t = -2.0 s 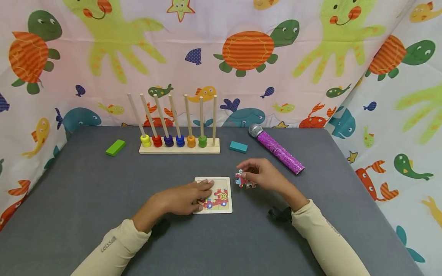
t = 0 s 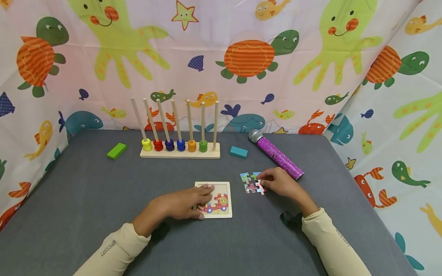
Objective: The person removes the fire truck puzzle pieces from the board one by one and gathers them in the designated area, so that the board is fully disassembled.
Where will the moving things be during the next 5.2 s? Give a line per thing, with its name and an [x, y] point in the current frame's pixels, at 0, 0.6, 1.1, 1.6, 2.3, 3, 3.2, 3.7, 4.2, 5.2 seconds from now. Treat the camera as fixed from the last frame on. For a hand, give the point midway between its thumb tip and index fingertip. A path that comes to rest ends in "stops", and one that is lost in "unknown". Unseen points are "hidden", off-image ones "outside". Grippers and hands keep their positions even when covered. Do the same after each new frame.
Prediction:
puzzle piece with yellow hose reel: [223, 201] [223, 201] [223, 201] [223, 201] [223, 201] [223, 201] [223, 201] [223, 200] [222, 199] [252, 175]
right hand: [260, 180] [261, 179] [257, 178] [242, 183] [224, 188] [221, 190] [221, 189] [221, 195] [221, 194] [251, 173]

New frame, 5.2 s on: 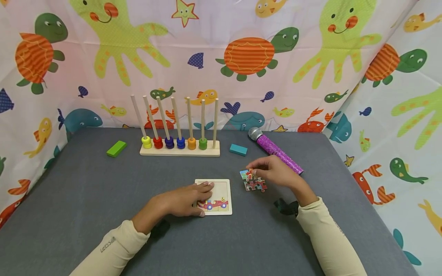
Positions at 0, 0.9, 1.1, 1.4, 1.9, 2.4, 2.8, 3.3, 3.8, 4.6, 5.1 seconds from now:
puzzle piece with yellow hose reel: [252, 172] [271, 183] stops
right hand: [251, 170] [269, 179] [270, 179] [271, 180] [272, 179] [272, 177] [268, 175] [244, 180] [221, 190] [212, 196] [206, 199]

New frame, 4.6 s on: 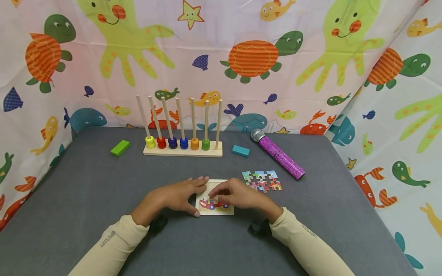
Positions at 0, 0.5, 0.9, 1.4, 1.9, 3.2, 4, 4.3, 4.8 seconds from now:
puzzle piece with red truck front: [204, 205] [204, 205] [203, 204] [203, 204] [204, 203] [253, 198] stops
right hand: [214, 197] [209, 199] [209, 197] [205, 198] [205, 198] [252, 192] [250, 188] [234, 191] [221, 199]

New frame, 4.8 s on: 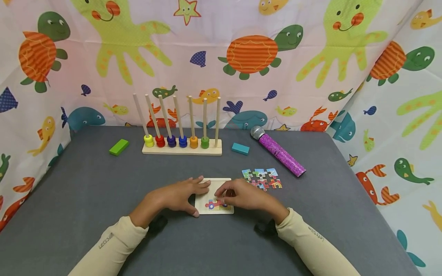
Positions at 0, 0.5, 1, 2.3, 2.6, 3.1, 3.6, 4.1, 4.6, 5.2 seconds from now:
puzzle piece with truck front wheel: [213, 205] [213, 205] [213, 204] [242, 189] [256, 192] [265, 197] [265, 198] hidden hidden hidden
right hand: [221, 198] [219, 201] [216, 198] [244, 184] [257, 187] [265, 192] [265, 191] [237, 194] [230, 194] [226, 197]

